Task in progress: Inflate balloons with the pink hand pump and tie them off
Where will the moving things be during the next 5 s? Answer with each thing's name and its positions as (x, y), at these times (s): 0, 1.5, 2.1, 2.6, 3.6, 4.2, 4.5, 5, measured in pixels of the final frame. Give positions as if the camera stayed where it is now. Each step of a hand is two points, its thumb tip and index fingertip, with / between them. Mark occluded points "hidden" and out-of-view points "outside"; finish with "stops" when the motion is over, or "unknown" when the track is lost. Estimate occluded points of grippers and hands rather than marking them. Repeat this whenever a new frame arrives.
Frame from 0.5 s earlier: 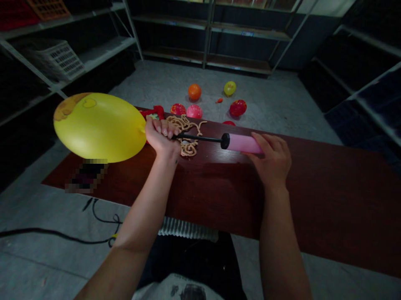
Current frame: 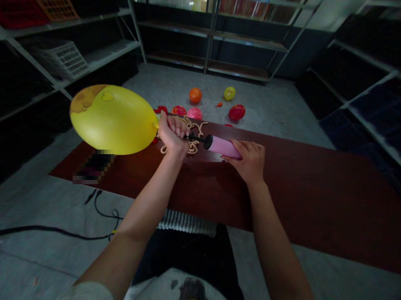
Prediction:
yellow balloon with cartoon print: (113, 119) (113, 105) (133, 108) (112, 106) (121, 114) (116, 118) (108, 119) (112, 118)
pink hand pump: (217, 144) (216, 151) (206, 149) (211, 146) (210, 148) (209, 145) (221, 147) (231, 146)
left hand: (160, 107)/(170, 129) (156, 109)/(163, 126) (175, 116)/(180, 132) (156, 111)/(164, 127) (164, 115)/(180, 129) (156, 111)/(175, 127) (149, 109)/(164, 125) (145, 110)/(155, 127)
right hand: (221, 154)/(230, 141) (225, 161)/(224, 149) (211, 164)/(215, 148) (223, 156)/(226, 146) (220, 160)/(226, 153) (220, 156)/(226, 149) (231, 156)/(236, 149) (243, 152)/(246, 144)

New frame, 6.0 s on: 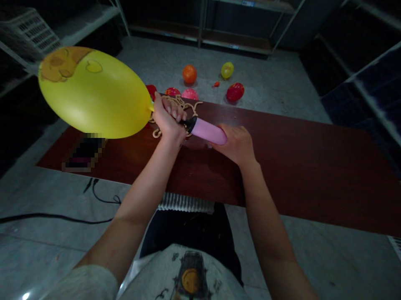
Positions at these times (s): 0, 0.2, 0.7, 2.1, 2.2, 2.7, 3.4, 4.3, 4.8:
yellow balloon with cartoon print: (95, 92) (89, 94) (82, 96) (94, 94) (91, 94) (80, 94) (78, 97) (81, 92) (82, 93)
pink hand pump: (200, 128) (205, 128) (221, 125) (203, 127) (204, 128) (226, 123) (212, 129) (210, 126) (220, 124)
left hand: (143, 89)/(166, 108) (136, 86)/(161, 107) (127, 87)/(142, 106) (149, 91)/(167, 113) (147, 89)/(165, 113) (123, 86)/(146, 106) (140, 88)/(165, 111) (131, 84)/(156, 110) (125, 82)/(150, 109)
right hand: (211, 141)/(217, 129) (215, 141)/(221, 129) (232, 133)/(239, 122) (214, 138)/(220, 129) (216, 137)/(222, 127) (244, 126)/(247, 120) (223, 138)/(228, 132) (227, 132)/(229, 121) (238, 129)/(239, 120)

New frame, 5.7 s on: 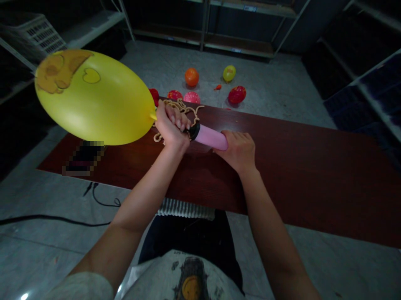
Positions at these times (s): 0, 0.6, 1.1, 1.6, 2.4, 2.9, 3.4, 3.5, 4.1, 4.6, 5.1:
yellow balloon with cartoon print: (95, 97) (79, 99) (78, 100) (95, 64) (35, 34) outside (119, 78) (99, 71) (60, 92) (73, 83) (94, 79)
pink hand pump: (204, 135) (217, 132) (214, 137) (214, 134) (211, 127) (220, 127) (201, 132) (201, 129) (229, 133) (210, 136) (203, 131)
left hand: (156, 100)/(168, 119) (141, 94)/(151, 117) (146, 91)/(157, 116) (180, 73)/(192, 116) (117, 30)/(126, 52) (176, 38)/(184, 72) (167, 91)/(171, 107) (161, 90)/(166, 107) (125, 80)/(144, 104) (151, 89)/(163, 108) (157, 91)/(165, 112)
right hand: (216, 144)/(221, 136) (234, 138)/(237, 129) (225, 146)/(228, 138) (216, 143)/(219, 130) (217, 140)/(221, 126) (218, 140)/(225, 128) (212, 142)/(214, 130) (211, 142)/(213, 129) (236, 139)/(241, 129) (219, 146)/(223, 136) (214, 141)/(219, 131)

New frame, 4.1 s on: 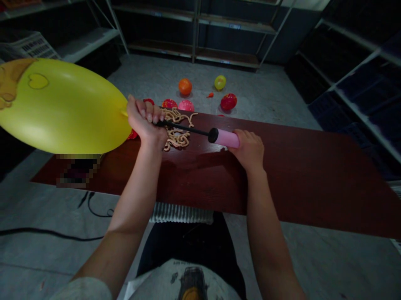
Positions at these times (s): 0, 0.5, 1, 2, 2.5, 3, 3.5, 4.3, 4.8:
yellow balloon with cartoon print: (62, 106) (75, 97) (94, 93) (85, 94) (98, 95) (80, 100) (79, 99) (96, 97) (87, 102)
pink hand pump: (222, 137) (205, 141) (197, 136) (209, 139) (199, 138) (208, 135) (214, 136) (199, 139) (201, 138)
left hand: (123, 93)/(141, 114) (148, 100)/(159, 117) (153, 101)/(161, 120) (142, 102)/(155, 117) (150, 105)/(166, 121) (144, 104)/(151, 120) (129, 103)/(144, 115) (153, 108)/(168, 123) (148, 105)/(161, 123)
right hand: (229, 143)/(233, 133) (214, 150)/(217, 140) (208, 145)/(213, 136) (218, 148)/(221, 138) (210, 147)/(212, 138) (222, 142)/(223, 131) (226, 142)/(228, 132) (209, 149)/(212, 140) (213, 145)/(216, 136)

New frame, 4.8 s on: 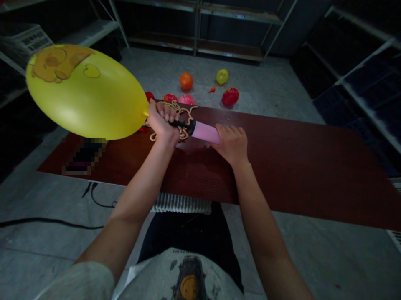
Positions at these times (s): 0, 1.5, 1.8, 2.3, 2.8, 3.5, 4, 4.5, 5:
yellow balloon with cartoon print: (87, 92) (89, 94) (75, 94) (70, 92) (95, 93) (78, 94) (68, 96) (99, 87) (73, 90)
pink hand pump: (200, 130) (198, 131) (209, 130) (217, 130) (199, 134) (212, 132) (214, 132) (198, 133) (206, 132)
left hand: (147, 97)/(160, 115) (152, 98)/(161, 116) (140, 96)/(149, 112) (138, 96)/(144, 113) (164, 103)/(170, 119) (149, 104)/(151, 115) (142, 99)/(148, 113) (165, 104)/(168, 117) (149, 101)/(154, 114)
right hand: (212, 138)/(215, 129) (210, 140)/(214, 130) (220, 136)/(225, 128) (226, 137)/(230, 129) (209, 143)/(211, 135) (223, 137)/(226, 129) (223, 139)/(226, 131) (208, 143)/(211, 135) (216, 139)/(220, 129)

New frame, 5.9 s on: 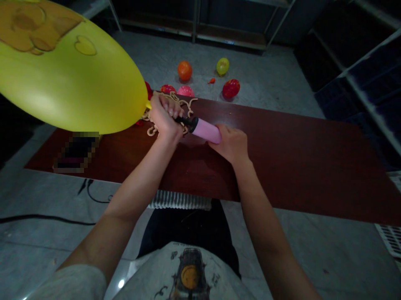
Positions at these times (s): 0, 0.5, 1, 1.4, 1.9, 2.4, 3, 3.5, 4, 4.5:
yellow balloon with cartoon print: (70, 65) (65, 76) (49, 75) (63, 78) (66, 69) (53, 80) (62, 81) (63, 72) (67, 83) (44, 83)
pink hand pump: (202, 128) (197, 126) (219, 125) (218, 126) (198, 129) (200, 126) (218, 124) (203, 128) (197, 128) (217, 126)
left hand: (154, 91)/(161, 107) (152, 94)/(158, 109) (132, 88)/(137, 105) (131, 87)/(138, 104) (152, 93)/(164, 109) (138, 92)/(151, 108) (126, 90)/(133, 105) (145, 89)/(157, 108) (156, 97)/(163, 113) (140, 92)/(148, 109)
right hand: (212, 139)/(216, 130) (208, 135)/(214, 125) (229, 130)/(234, 121) (227, 134)/(232, 124) (208, 140)/(213, 133) (213, 134)/(217, 124) (231, 131)/(233, 120) (213, 138)/(217, 130) (209, 137)/(213, 128) (229, 133)/(231, 124)

